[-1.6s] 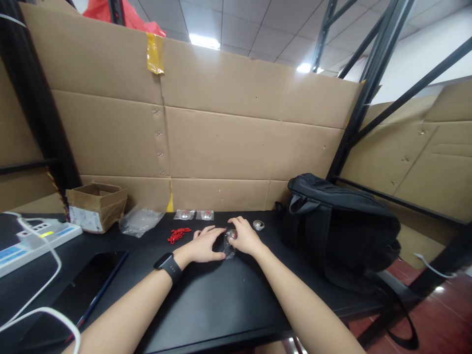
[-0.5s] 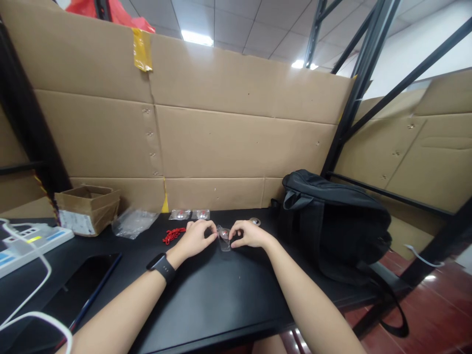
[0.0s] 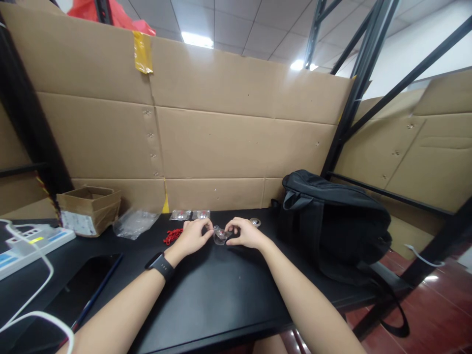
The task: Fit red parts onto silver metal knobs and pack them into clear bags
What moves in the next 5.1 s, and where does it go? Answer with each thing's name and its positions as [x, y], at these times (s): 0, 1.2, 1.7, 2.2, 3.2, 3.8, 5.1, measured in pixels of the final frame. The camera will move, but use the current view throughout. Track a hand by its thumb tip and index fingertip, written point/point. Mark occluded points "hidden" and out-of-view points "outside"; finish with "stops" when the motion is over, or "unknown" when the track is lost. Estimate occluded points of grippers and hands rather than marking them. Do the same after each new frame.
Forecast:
clear plastic bag: [221, 236] [228, 236] [225, 232] [223, 234] [216, 213] stops
silver metal knob: [255, 222] [255, 222] [255, 222] [255, 222] [254, 223] [251, 219] [217, 223]
small red part: hidden hidden hidden hidden hidden [192, 224] [215, 225]
left hand: [212, 230]/[212, 231] [218, 239]/[225, 235] [219, 232]/[220, 238] [217, 237]/[213, 242] [178, 229]/[180, 231] [205, 225]/[201, 225] [216, 225]/[217, 227]
right hand: [227, 246]/[226, 233] [238, 236]/[231, 236] [231, 232]/[228, 231] [226, 241]/[225, 232] [251, 229]/[247, 217] [250, 226]/[247, 215] [216, 236]/[220, 219]

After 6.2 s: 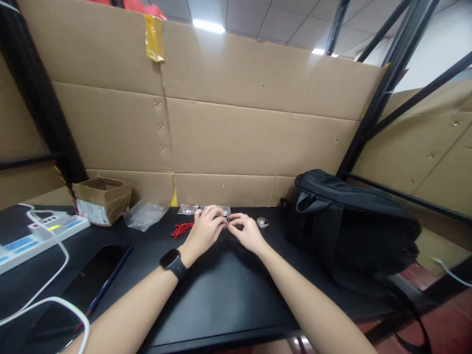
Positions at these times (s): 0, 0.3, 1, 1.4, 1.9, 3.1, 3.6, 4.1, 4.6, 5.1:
silver metal knob: [228, 223] [226, 229] [225, 230] [240, 228] [245, 232] [249, 226] [247, 230] [249, 236] stops
small red part: [224, 225] [225, 225] [231, 229] [244, 223] [247, 226] [251, 222] [250, 225] [251, 233] stops
clear plastic bag: hidden hidden hidden hidden [174, 193] [238, 236] [225, 235] stops
small red part: hidden hidden hidden hidden hidden hidden hidden hidden [191, 225] [198, 211]
left hand: [224, 223]/[226, 225] [224, 230]/[231, 219] [228, 238]/[229, 227] [173, 213]/[171, 204] [169, 200]/[170, 193] [221, 239]/[235, 241] [221, 228]/[230, 223] [190, 222]/[190, 222] [189, 224]/[189, 226] [198, 212]/[200, 212]
right hand: [229, 226]/[226, 228] [231, 227]/[229, 229] [236, 228]/[235, 230] [245, 223]/[247, 225] [248, 227]/[250, 228] [252, 225]/[251, 226] [248, 227]/[249, 228] [262, 226]/[258, 220] [262, 226]/[259, 215] [262, 226]/[260, 217]

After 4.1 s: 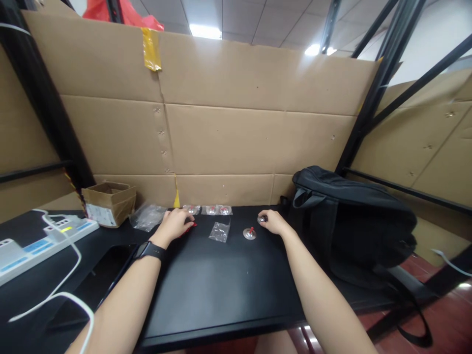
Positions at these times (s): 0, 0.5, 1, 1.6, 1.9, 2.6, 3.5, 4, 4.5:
silver metal knob: [249, 234] [249, 234] [249, 234] [249, 234] [249, 234] [249, 234] [249, 234] [249, 234] [246, 225]
small red part: [251, 230] [251, 230] [251, 230] [251, 230] [251, 230] [251, 230] [251, 230] [251, 230] [248, 221]
silver metal knob: [262, 219] [262, 219] [263, 219] [231, 216] [229, 216] [226, 219] [227, 226] [220, 226] [223, 220]
small red part: hidden [194, 224] [199, 211] [227, 218] [226, 218] [224, 219] [228, 219] [229, 223] [222, 215]
left hand: [192, 221]/[193, 221] [192, 223]/[192, 225] [200, 212]/[201, 211] [229, 221]/[228, 216] [228, 220]/[228, 220] [225, 220]/[226, 220] [225, 216]/[229, 213] [228, 224]/[229, 224] [222, 217]/[224, 217]
right hand: [262, 223]/[258, 218] [263, 223]/[259, 213] [263, 223]/[260, 214] [232, 226]/[234, 211] [231, 227]/[233, 213] [229, 228]/[233, 217] [231, 222]/[230, 224] [242, 216]/[240, 212] [248, 222]/[247, 224]

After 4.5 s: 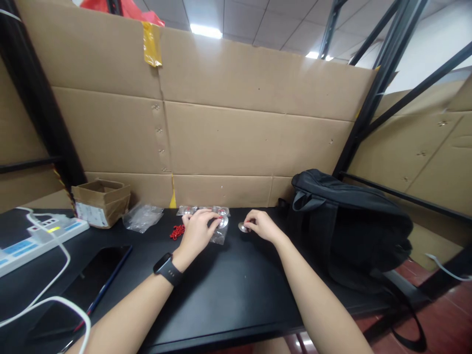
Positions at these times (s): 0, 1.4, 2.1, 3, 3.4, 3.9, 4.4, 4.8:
clear plastic bag: [219, 237] [219, 237] [224, 231] [223, 225] [223, 225] [223, 225] [219, 224] [226, 231]
silver metal knob: [222, 222] [224, 217] [245, 214] [240, 233] [238, 234] [234, 230] [231, 229] [229, 226]
small red part: [220, 217] [226, 218] [240, 215] [243, 230] [238, 229] [234, 227] [233, 226] hidden
left hand: [220, 219]/[222, 220] [225, 219]/[223, 221] [227, 241]/[230, 233] [232, 253]/[241, 243] [235, 255]/[241, 242] [228, 255]/[237, 240] [226, 254]/[235, 243] [221, 255]/[233, 246]
right hand: [247, 225]/[245, 227] [230, 222]/[227, 213] [243, 221]/[242, 208] [244, 240]/[242, 234] [241, 237]/[238, 234] [233, 235]/[236, 232] [233, 232]/[234, 226] [231, 231]/[232, 223]

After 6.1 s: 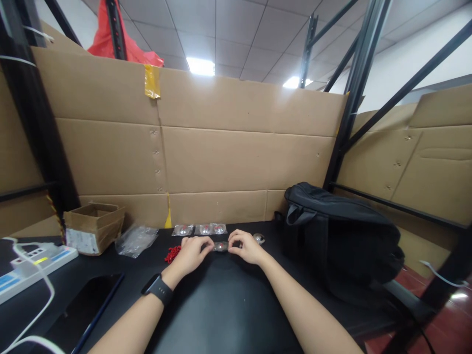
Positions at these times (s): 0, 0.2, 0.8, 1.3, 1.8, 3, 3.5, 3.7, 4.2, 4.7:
clear plastic bag: [221, 247] [220, 242] [225, 247] [224, 246] [234, 226] stops
silver metal knob: [259, 238] [259, 238] [259, 238] [259, 238] [259, 238] [258, 238] [254, 233] [246, 225] [220, 236] [219, 238]
small red part: hidden hidden hidden hidden hidden hidden [186, 244] [192, 233] [217, 237] [216, 238]
left hand: [213, 245]/[214, 249] [210, 244]/[212, 235] [219, 257]/[222, 248] [215, 245]/[217, 242] [179, 237]/[183, 235] [176, 240]/[182, 235] [184, 245]/[186, 247] [194, 235]/[195, 236] [220, 238]/[220, 235] [217, 238]/[219, 239]
right hand: [229, 250]/[230, 250] [231, 247]/[232, 246] [231, 257]/[226, 247] [228, 251]/[226, 242] [240, 229]/[240, 221] [259, 244]/[254, 233] [255, 240]/[251, 227] [244, 234]/[243, 220] [219, 250]/[219, 230] [218, 251]/[218, 229]

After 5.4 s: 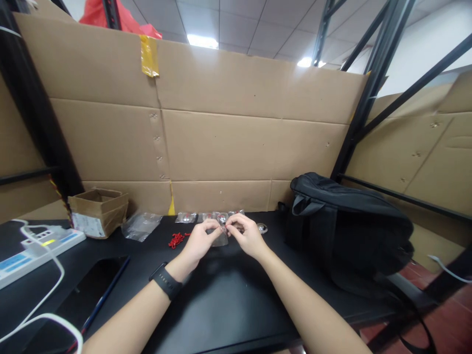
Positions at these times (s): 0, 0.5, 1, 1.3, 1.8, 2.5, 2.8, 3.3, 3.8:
silver metal knob: [224, 227] [227, 237] [239, 236] [239, 236] [239, 236] hidden hidden hidden hidden
small red part: [227, 229] [229, 231] [240, 233] [240, 233] [240, 233] hidden hidden hidden hidden
silver metal knob: [262, 228] [262, 228] [260, 228] [259, 228] [259, 225] [222, 225] [223, 225] [222, 223] [221, 229]
small red part: hidden hidden hidden [192, 232] [208, 220] [219, 225] [220, 225] [224, 224] [225, 229]
left hand: [226, 227]/[226, 234] [220, 228]/[223, 225] [188, 234]/[188, 233] [189, 231]/[190, 235] [207, 222]/[207, 219] [224, 225]/[226, 225] [225, 225]/[226, 227] [225, 225]/[227, 227] [220, 219]/[224, 224]
right hand: [228, 227]/[227, 228] [233, 225]/[231, 228] [247, 224]/[245, 225] [258, 233]/[255, 222] [258, 227]/[254, 218] [221, 236]/[223, 216] [221, 238]/[224, 218] [227, 227]/[224, 224] [227, 229]/[226, 230]

